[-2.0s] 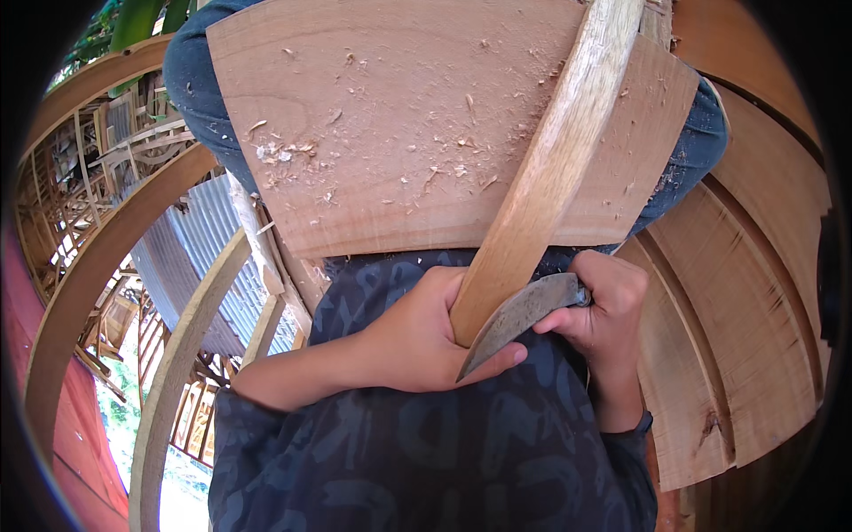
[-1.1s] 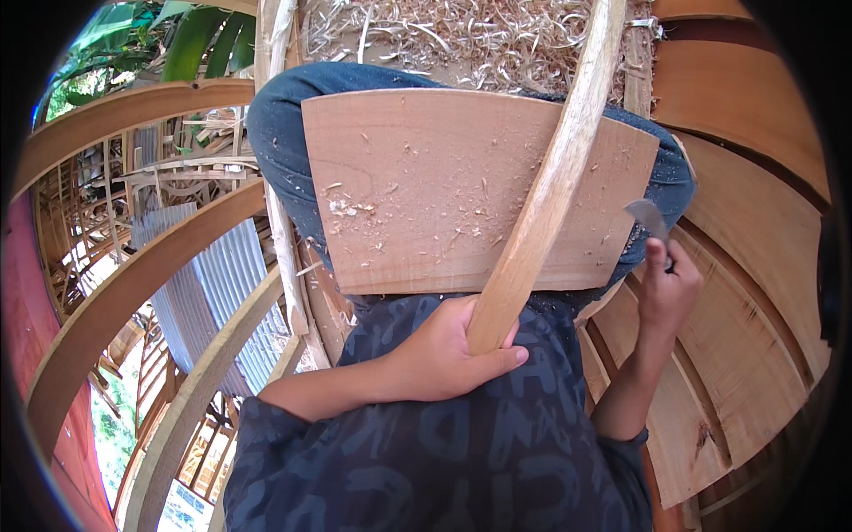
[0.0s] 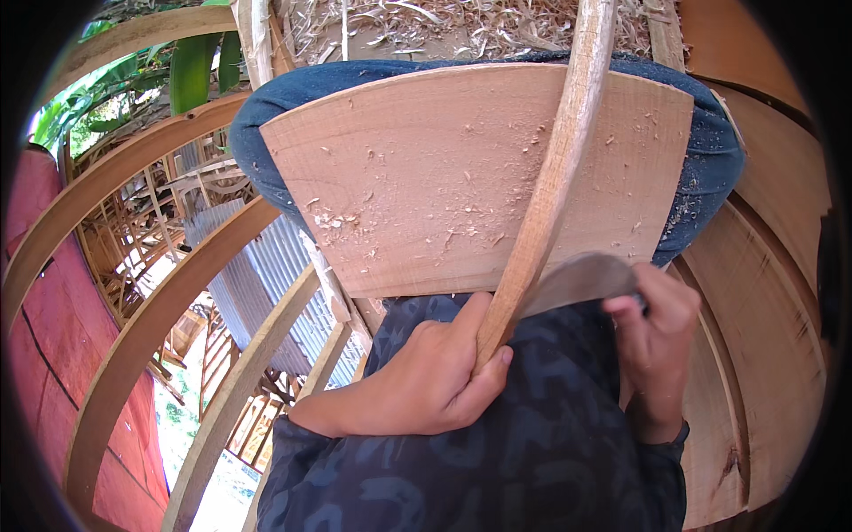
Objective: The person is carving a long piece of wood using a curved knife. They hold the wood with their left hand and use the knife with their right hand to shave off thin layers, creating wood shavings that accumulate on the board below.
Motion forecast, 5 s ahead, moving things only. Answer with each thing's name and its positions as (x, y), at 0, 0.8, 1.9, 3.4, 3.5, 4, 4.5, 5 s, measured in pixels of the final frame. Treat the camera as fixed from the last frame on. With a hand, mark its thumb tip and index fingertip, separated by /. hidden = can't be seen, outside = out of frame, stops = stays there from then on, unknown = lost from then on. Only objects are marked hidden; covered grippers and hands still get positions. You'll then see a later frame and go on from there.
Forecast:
long pale wooden stick: (564, 153) (573, 148) (558, 165) (557, 179) (557, 177) (557, 171) (542, 26) outside
curved steel knife: (592, 278) (559, 330) (645, 177) (567, 298) (535, 308) (749, 163) (709, 115) (631, 189)
left hand: (503, 358)/(499, 322) (499, 345)/(487, 308) (495, 348)/(476, 316) (497, 366)/(488, 337) (495, 371)/(496, 336) (490, 372)/(478, 344) (500, 340)/(472, 321) (497, 305)/(485, 295)
right hand: (591, 302)/(630, 299) (536, 336)/(591, 335) (634, 201)/(668, 242) (553, 324)/(610, 311) (521, 336)/(596, 318) (750, 195)/(743, 245) (720, 163)/(708, 191) (607, 197)/(615, 221)

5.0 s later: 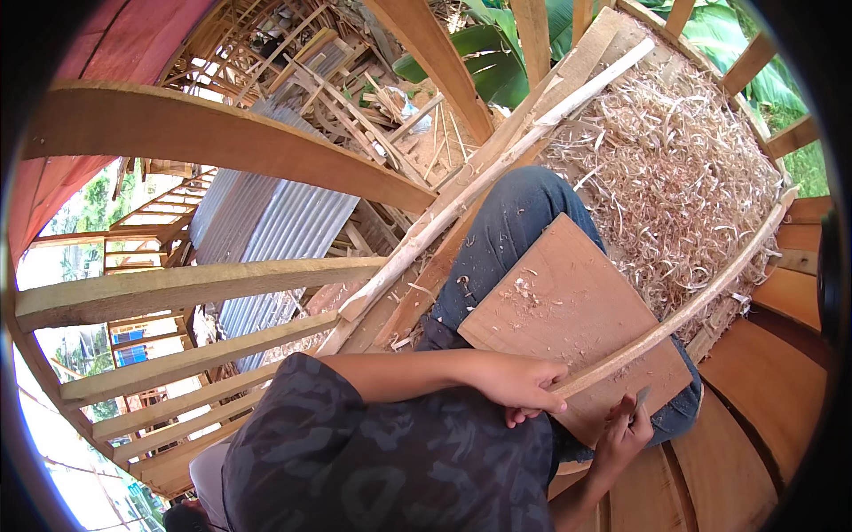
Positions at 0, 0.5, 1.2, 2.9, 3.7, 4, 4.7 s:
long pale wooden stick: (699, 303) (666, 329) (646, 350) (629, 367) (621, 378) (612, 366) (611, 355)
curved steel knife: (639, 399) (575, 402) (617, 426) (597, 407) (592, 417) (673, 432) (561, 409)
left hand: (562, 406)/(548, 398) (553, 421)/(565, 410) (546, 435)/(551, 429) (545, 447)/(553, 430) (544, 449)/(553, 433) (537, 435)/(535, 431) (546, 426)/(549, 411)
right hand: (628, 395)/(617, 410) (565, 407)/(581, 428) (615, 427)/(604, 445) (606, 407)/(614, 436) (602, 410)/(619, 437) (661, 435)/(639, 460) (549, 419)/(585, 445)

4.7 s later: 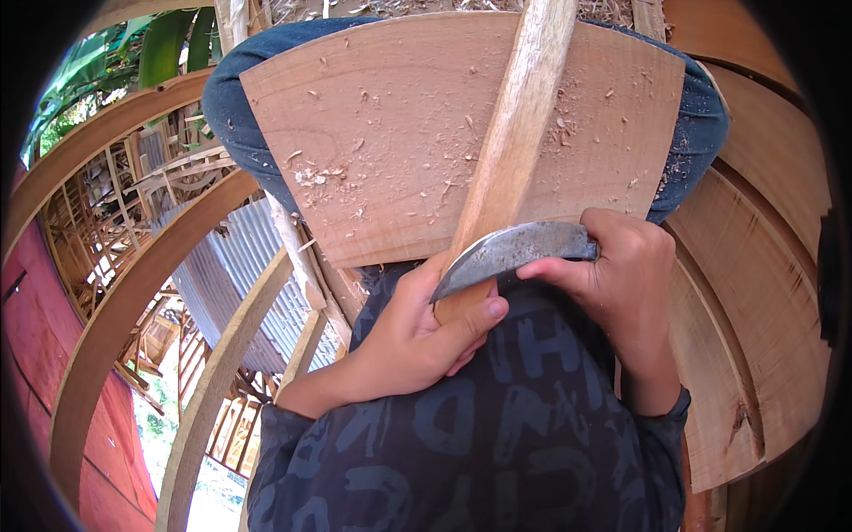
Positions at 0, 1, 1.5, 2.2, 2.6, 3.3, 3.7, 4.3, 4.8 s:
long pale wooden stick: (519, 120) (527, 138) (549, 137) (557, 137) (564, 141) (569, 130) (554, 86) (535, 20) (538, 36)
curved steel knife: (524, 245) (568, 224) (524, 264) (703, 169) (645, 105) (679, 89) (550, 213) (636, 143) (514, 251)
left hand: (505, 304)/(507, 263) (511, 323)/(495, 313) (511, 341)/(516, 277) (508, 333)/(507, 292) (508, 326)/(499, 276) (496, 330)/(482, 287) (489, 312)/(470, 259) (467, 291)/(440, 258) (484, 284)/(455, 242)
right hand: (515, 276)/(603, 263) (572, 207)/(651, 214) (531, 275)/(592, 268) (693, 193)/(683, 220) (637, 154)/(663, 191) (677, 132)/(693, 182) (548, 225)/(603, 221) (637, 165)/(645, 192) (515, 276)/(570, 265)

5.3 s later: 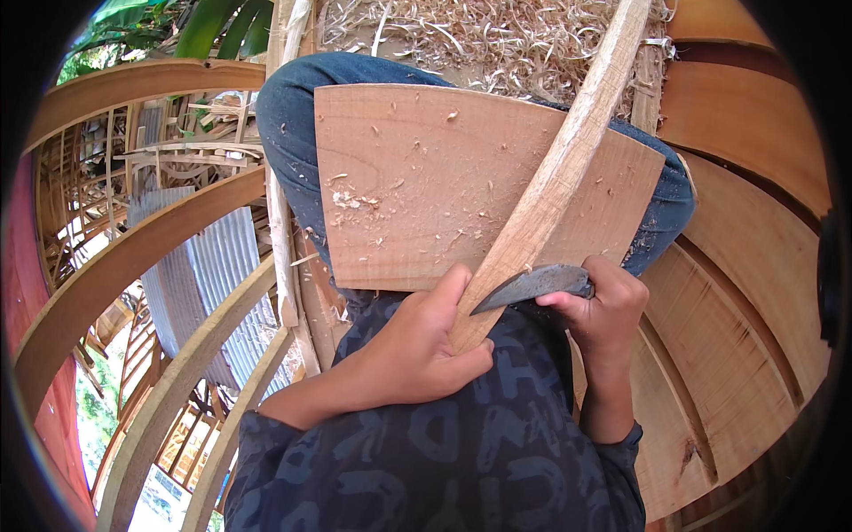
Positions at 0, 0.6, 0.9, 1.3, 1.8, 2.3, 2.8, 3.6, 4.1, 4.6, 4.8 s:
long pale wooden stick: (570, 153) (563, 178) (561, 189) (562, 187) (545, 189) (560, 207) (555, 204) (552, 201) (544, 205) (557, 219) (547, 203)
curved steel knife: (542, 282) (540, 279) (667, 251) (544, 284) (526, 301) (654, 205) (541, 283) (531, 287) (675, 242) (688, 182) (657, 233)
left hand: (484, 351)/(478, 298) (504, 362)/(495, 309) (502, 370)/(502, 309) (515, 358)/(507, 303) (496, 373)/(502, 294) (502, 369)/(499, 313) (507, 349)/(490, 304) (503, 361)/(498, 302) (490, 381)/(499, 303) (498, 385)/(502, 303) (495, 362)/(487, 303)
right hand: (560, 268)/(607, 281) (550, 274)/(593, 289) (657, 265)/(648, 294) (536, 294)/(591, 295) (511, 330)/(572, 316) (636, 235)/(645, 274) (526, 309)/(590, 293) (516, 310)/(583, 306) (666, 262)/(656, 294) (669, 208)/(669, 256) (650, 254)/(645, 288)

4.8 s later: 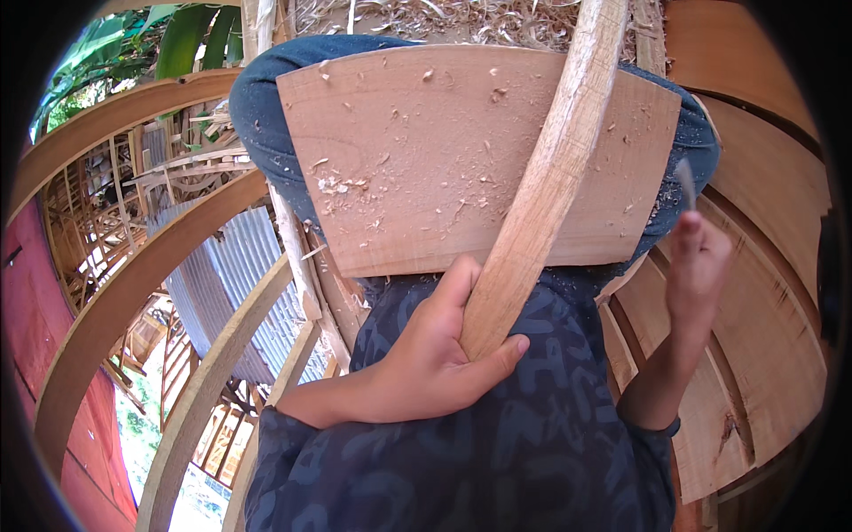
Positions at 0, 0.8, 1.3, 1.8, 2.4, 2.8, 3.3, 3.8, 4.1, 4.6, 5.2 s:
long pale wooden stick: (559, 160) (566, 157) (554, 145) (554, 140) (555, 157) (551, 149) (549, 149) (548, 152) (530, 144) (540, 142) (539, 139)
curved steel knife: (687, 186) (592, 220) (697, 167) (768, 171) (680, 127) (573, 204) (575, 218) (748, 129) (587, 227) (589, 188) (581, 171)
left hand: (517, 345)/(503, 279) (518, 343)/(505, 283) (504, 350)/(484, 303) (485, 362)/(481, 285) (496, 365)/(483, 306) (504, 349)/(487, 299) (499, 353)/(490, 288) (486, 371)/(466, 326) (494, 357)/(498, 259) (502, 360)/(500, 259) (492, 350)/(480, 278)
right hand: (682, 211)/(678, 250) (568, 247)/(642, 232) (694, 191)/(686, 239) (745, 164)/(735, 219) (673, 157)/(688, 212) (557, 228)/(626, 234) (587, 229)/(626, 247) (729, 144)/(732, 205) (586, 236)/(617, 249) (601, 182)/(660, 208) (570, 185)/(635, 200)

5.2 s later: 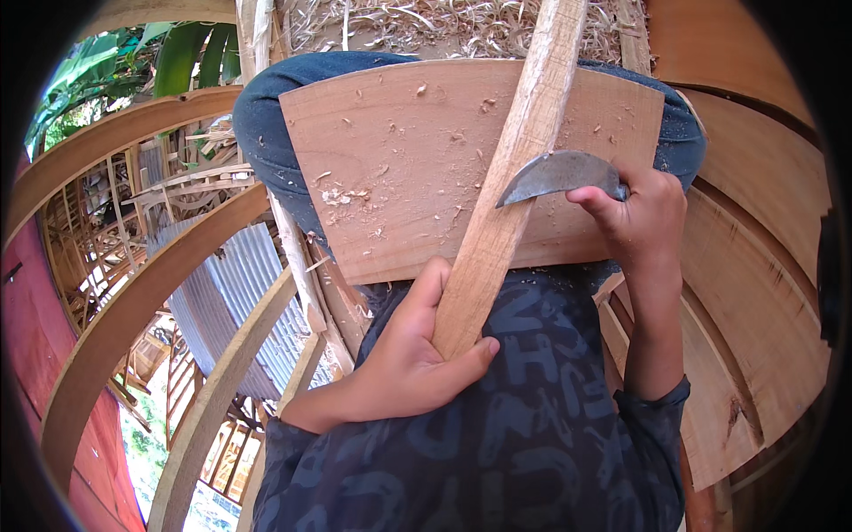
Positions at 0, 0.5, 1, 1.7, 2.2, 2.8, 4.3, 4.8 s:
long pale wooden stick: (524, 146) (526, 151) (521, 159) (476, 111) (511, 89) (544, 97) (566, 135) (559, 139)
curved steel knife: (567, 173) (532, 234) (734, 147) (623, 148) (652, 125) (618, 198) (594, 217) (575, 246)
left hand: (493, 346)/(477, 280) (499, 349)/(484, 293) (483, 358)/(471, 266) (428, 286)/(430, 304) (487, 287)/(463, 302) (532, 291)/(513, 269) (545, 339)/(529, 248) (541, 330)/(522, 249)
right hand: (557, 187)/(620, 196) (551, 242)/(600, 250) (703, 161)/(703, 208) (601, 202)/(587, 209) (634, 218)/(619, 231) (573, 231)/(601, 254) (603, 234)/(621, 235) (577, 257)/(609, 253)

